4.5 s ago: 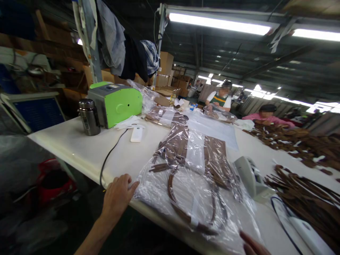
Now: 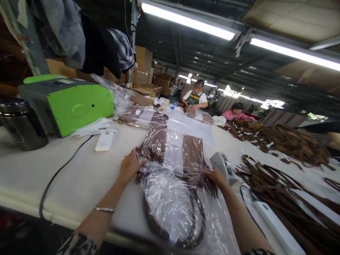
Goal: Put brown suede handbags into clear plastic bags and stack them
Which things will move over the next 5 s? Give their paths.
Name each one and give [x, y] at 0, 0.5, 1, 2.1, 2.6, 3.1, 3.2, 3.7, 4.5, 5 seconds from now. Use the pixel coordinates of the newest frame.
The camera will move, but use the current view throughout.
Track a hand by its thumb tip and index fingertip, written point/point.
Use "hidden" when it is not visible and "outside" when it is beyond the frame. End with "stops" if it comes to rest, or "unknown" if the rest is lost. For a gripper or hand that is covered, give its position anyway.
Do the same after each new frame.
brown suede handbag in clear plastic bag: [172, 176] [167, 171] [172, 171] [171, 175] [170, 178] [171, 181] [171, 179] [168, 168] [169, 165] [167, 168]
left hand: [145, 159]/[135, 148] [158, 155]/[161, 146] [161, 229]/[167, 215] [155, 232]/[162, 216] [169, 237]/[174, 220] outside/[160, 232] outside/[172, 229] [153, 211]/[147, 212] [148, 196]/[148, 196] [138, 225]/[142, 215]
right hand: [203, 171]/[208, 169] [201, 191]/[201, 191] [196, 253]/[205, 221] outside outside outside outside [167, 166]/[164, 167] [167, 163]/[166, 165] [191, 224]/[188, 221]

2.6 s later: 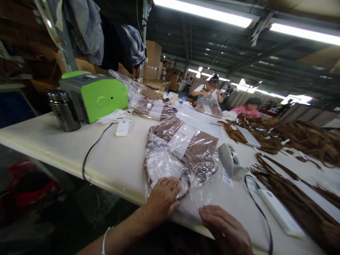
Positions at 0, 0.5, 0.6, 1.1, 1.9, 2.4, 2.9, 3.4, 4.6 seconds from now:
brown suede handbag in clear plastic bag: [180, 157] [181, 159] [180, 158] [177, 152] [178, 149] [177, 149] [178, 152] [177, 152] [172, 148]
left hand: [177, 202]/[182, 190] [170, 218]/[171, 194] [176, 224]/[180, 195] [164, 184]/[160, 184] [160, 171]/[160, 171] [154, 187]/[157, 182] [173, 191]/[177, 193] [162, 177]/[166, 177] [152, 160]/[156, 162]
right hand: [210, 224]/[203, 220] [210, 221]/[206, 218] [211, 216]/[207, 215] [176, 150]/[174, 150] [176, 148]/[175, 150] [197, 188]/[194, 183] [197, 199]/[193, 196] [193, 197]/[190, 193] [166, 147]/[166, 148]

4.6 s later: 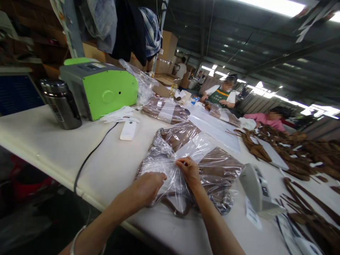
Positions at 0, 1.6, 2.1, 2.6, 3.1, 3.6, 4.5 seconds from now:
left hand: [161, 182]/[167, 183] [178, 163]/[170, 165] [180, 164]/[171, 165] [181, 165]/[171, 165] [180, 164]/[170, 165] [179, 164]/[171, 166] [177, 166]/[173, 168]

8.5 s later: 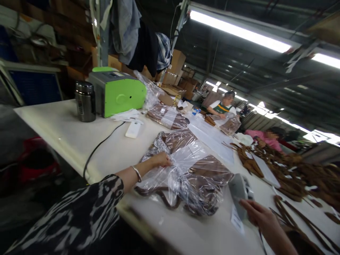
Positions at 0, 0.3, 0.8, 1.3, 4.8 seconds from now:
left hand: [171, 166]/[167, 168] [167, 169]/[164, 169] [164, 171]/[162, 172] [163, 171]/[162, 173] unknown
right hand: [231, 197]/[234, 202] [184, 170]/[186, 173] [169, 167]/[171, 165] [170, 149]/[173, 140] [148, 188]/[146, 187]

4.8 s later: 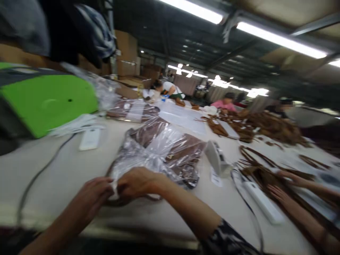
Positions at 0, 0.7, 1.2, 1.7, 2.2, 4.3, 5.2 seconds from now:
brown suede handbag in clear plastic bag: [157, 157] [152, 160] [153, 159] [157, 159] [159, 158] [156, 161] [149, 165]
right hand: [119, 199]/[116, 199] [122, 191]/[112, 198] [130, 191]/[125, 195] [134, 179]/[130, 182] [130, 179]/[128, 179] [193, 161]/[197, 149] [118, 214]/[116, 190]

